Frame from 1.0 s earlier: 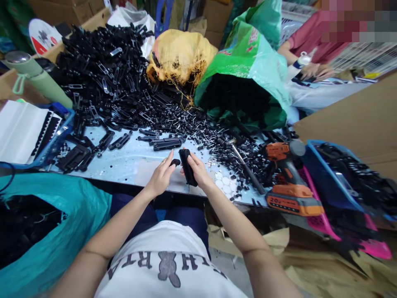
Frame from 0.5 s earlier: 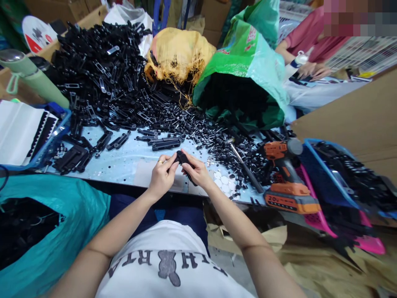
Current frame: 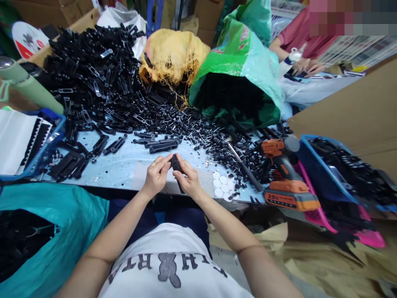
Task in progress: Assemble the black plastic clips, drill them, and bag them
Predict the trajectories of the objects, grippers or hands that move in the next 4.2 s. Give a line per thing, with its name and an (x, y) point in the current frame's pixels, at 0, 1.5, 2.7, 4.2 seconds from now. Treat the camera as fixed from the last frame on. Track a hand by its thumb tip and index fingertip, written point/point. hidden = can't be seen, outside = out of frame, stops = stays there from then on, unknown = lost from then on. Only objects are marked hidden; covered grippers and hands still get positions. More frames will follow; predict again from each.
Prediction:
bunch of long black plastic clips: (177, 169) (179, 184) (183, 178) (177, 180)
left hand: (169, 165)/(174, 155) (187, 182)/(184, 168) (194, 147)/(195, 147) (161, 181)/(156, 185)
right hand: (174, 173)/(175, 154) (192, 192)/(191, 186) (198, 171)/(196, 167) (155, 178)/(147, 168)

